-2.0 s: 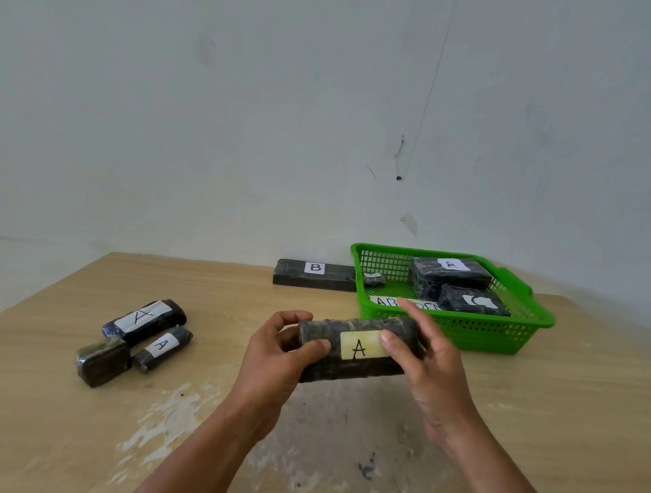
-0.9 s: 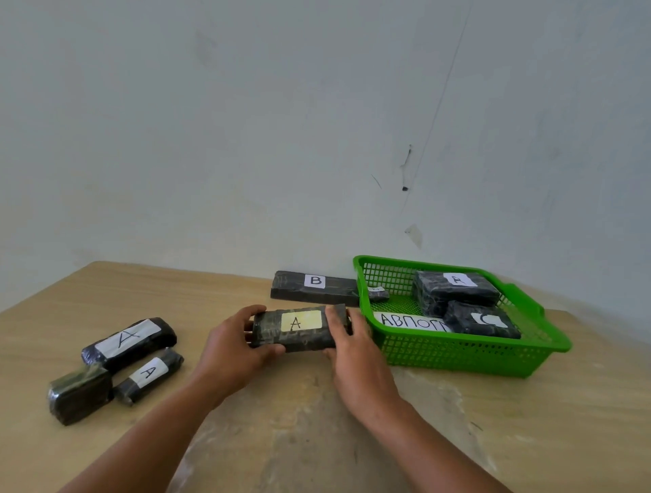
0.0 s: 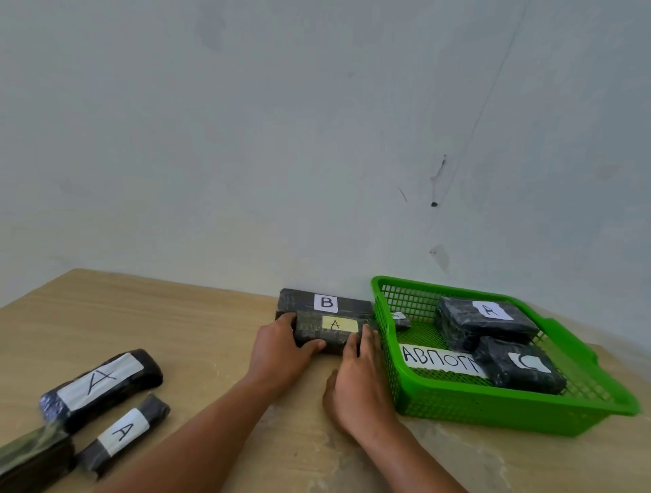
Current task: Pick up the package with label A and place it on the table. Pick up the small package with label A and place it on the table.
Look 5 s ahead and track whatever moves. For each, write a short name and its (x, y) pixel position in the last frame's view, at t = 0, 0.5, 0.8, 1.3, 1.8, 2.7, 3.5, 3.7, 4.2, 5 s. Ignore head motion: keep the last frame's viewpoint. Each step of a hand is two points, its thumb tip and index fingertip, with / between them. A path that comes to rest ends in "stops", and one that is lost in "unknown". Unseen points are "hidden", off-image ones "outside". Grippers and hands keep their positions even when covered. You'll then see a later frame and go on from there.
small narrow black package with white A label: (124, 434) (124, 434) (111, 457) (206, 423) (333, 492) (342, 464) (341, 480) (343, 481) (330, 457) (346, 459)
left hand: (323, 341)/(304, 320) (272, 348)/(261, 322) (161, 387)/(163, 367) (228, 432)/(221, 381) (324, 444)/(330, 441) outside/(333, 411) outside/(341, 445) outside/(338, 443) (303, 465)/(337, 434) (309, 449)/(321, 437)
right hand: (340, 367)/(360, 325) (304, 381)/(304, 358) (212, 406)/(210, 391) (232, 405)/(232, 408) (345, 451)/(338, 433) outside/(347, 406) outside/(324, 474) outside/(325, 470) (346, 482)/(353, 457) (375, 464)/(350, 434)

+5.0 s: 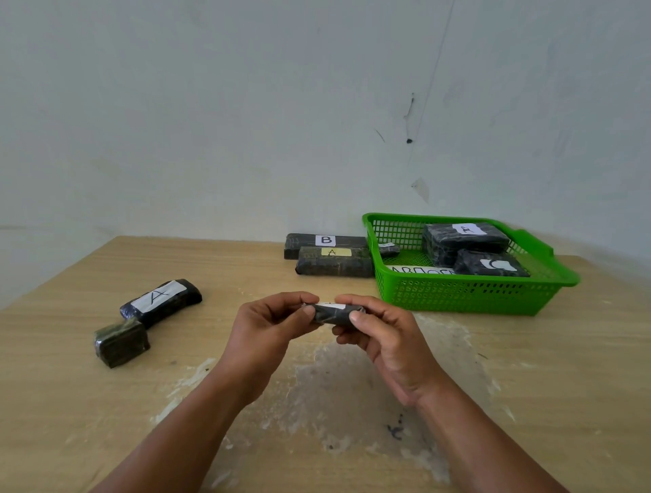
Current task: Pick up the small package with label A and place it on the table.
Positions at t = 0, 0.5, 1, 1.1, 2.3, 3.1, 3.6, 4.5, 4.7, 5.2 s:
small narrow black package with white A label: (334, 314) (328, 316) (316, 310) (321, 308) (333, 340) (340, 328) (337, 315) (334, 307) (331, 310) (325, 315)
left hand: (308, 312)/(316, 303) (304, 299)/(309, 298) (321, 322)/(306, 289) (325, 334)/(311, 287) (332, 326)/(336, 306) (336, 352)/(338, 290) (334, 344)/(335, 289) (318, 324)/(318, 298) (311, 319)/(313, 295) (307, 306)/(307, 288)
right hand: (353, 313)/(336, 301) (349, 311)/(340, 299) (331, 326)/(338, 329) (332, 324)/(339, 329) (340, 308)/(333, 324) (343, 310)/(331, 315) (335, 334)/(327, 305) (353, 309)/(358, 297) (351, 318)/(358, 296) (343, 322)/(342, 315)

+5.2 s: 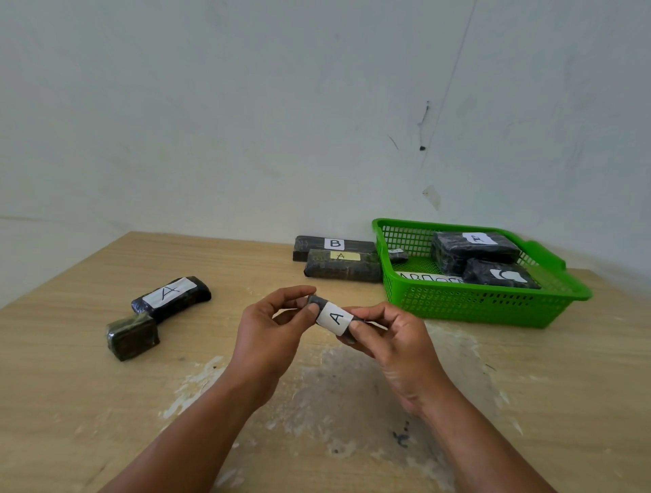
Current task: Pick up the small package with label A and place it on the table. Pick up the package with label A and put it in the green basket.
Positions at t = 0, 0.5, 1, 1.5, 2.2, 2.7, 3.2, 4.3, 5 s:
small narrow black package with white A label: (334, 318) (326, 313) (303, 287) (297, 262) stops
medium black package with large white A label: (171, 298) (171, 298) (171, 298) (171, 298) (171, 298) (218, 283) (329, 300) (365, 324) (364, 348)
left hand: (316, 309)/(317, 290) (327, 331)/(317, 283) (299, 300)/(279, 267) (260, 290)/(256, 265) (233, 263)/(230, 242) (190, 264)/(178, 240) (322, 303)/(321, 287) (349, 328)/(354, 307) (366, 320)/(356, 310)
right hand: (352, 326)/(351, 320) (327, 339)/(342, 326) (300, 309)/(309, 275) (293, 273)/(297, 257) (242, 287)/(229, 274) (229, 298)/(209, 287) (349, 308)/(350, 284) (378, 324)/(377, 303) (374, 319)/(374, 303)

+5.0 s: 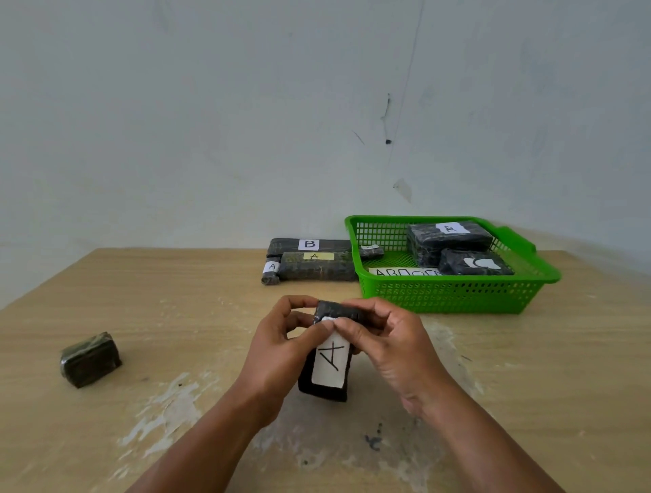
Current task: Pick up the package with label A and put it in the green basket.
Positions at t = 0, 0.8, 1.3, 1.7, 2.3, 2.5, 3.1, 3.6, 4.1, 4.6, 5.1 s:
medium black package with large white A label: (330, 352) (328, 353) (339, 318) (341, 316) (336, 346) (344, 346) (348, 325) (350, 320) (347, 314) (325, 309) (326, 310)
left hand: (332, 323)/(322, 313) (324, 321)/(332, 309) (323, 327)/(328, 309) (319, 322)/(327, 307) (327, 319)/(316, 305) (323, 323)/(326, 310) (321, 304)/(333, 302) (341, 326)/(351, 304) (342, 323)/(336, 301) (333, 326)/(313, 282) (331, 328)/(313, 279)
right hand: (339, 321)/(340, 304) (342, 323)/(338, 305) (346, 320)/(358, 281) (338, 327)/(359, 279) (336, 322)/(344, 289) (340, 319)/(341, 299) (349, 314)/(351, 291) (352, 310)/(341, 290) (353, 313)/(346, 295) (349, 316)/(335, 292) (343, 324)/(335, 299)

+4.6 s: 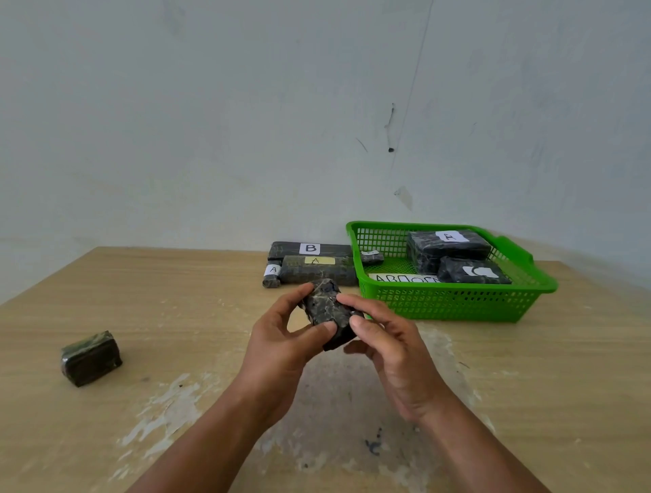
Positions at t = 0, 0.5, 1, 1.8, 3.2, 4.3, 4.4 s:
medium black package with large white A label: (329, 313) (330, 314) (335, 329) (345, 335) (327, 329) (347, 352) (346, 354)
left hand: (337, 330)/(316, 286) (333, 332)/(317, 283) (331, 334)/(318, 286) (326, 313)/(326, 310) (321, 321)/(311, 299) (325, 319)/(333, 308) (326, 320)/(334, 311)
right hand: (353, 321)/(338, 297) (345, 328)/(338, 304) (349, 329)/(345, 306) (334, 333)/(346, 306) (337, 348)/(330, 309) (348, 320)/(343, 303) (349, 321)/(343, 304)

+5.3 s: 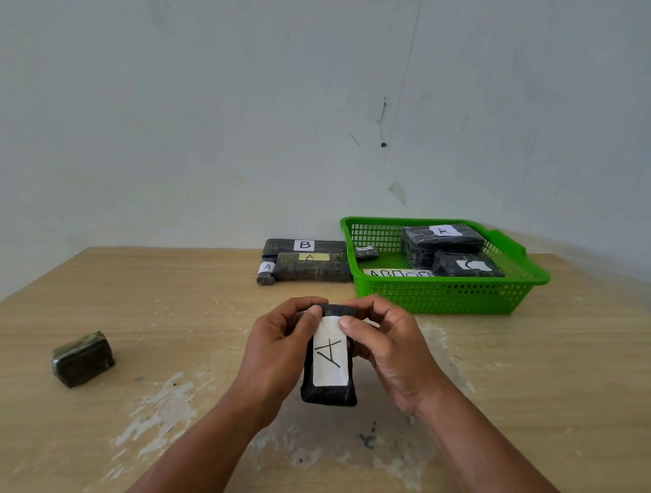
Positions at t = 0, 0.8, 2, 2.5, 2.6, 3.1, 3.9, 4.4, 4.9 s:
medium black package with large white A label: (329, 354) (329, 338) (336, 323) (339, 320) (337, 320) (342, 293) (398, 233) (382, 247) (394, 252)
left hand: (315, 309)/(328, 305) (332, 321)/(314, 293) (327, 325)/(325, 303) (321, 321)/(312, 298) (320, 322)/(310, 301) (325, 288)/(313, 271) (367, 284)/(370, 271) (359, 296)/(370, 272) (360, 297)/(373, 265)
right hand: (343, 322)/(339, 313) (343, 325)/(341, 290) (341, 323)/(335, 314) (344, 318)/(353, 284) (343, 321)/(352, 289) (347, 316)/(349, 264) (388, 244)/(403, 225) (376, 263)/(392, 258) (427, 231)/(414, 228)

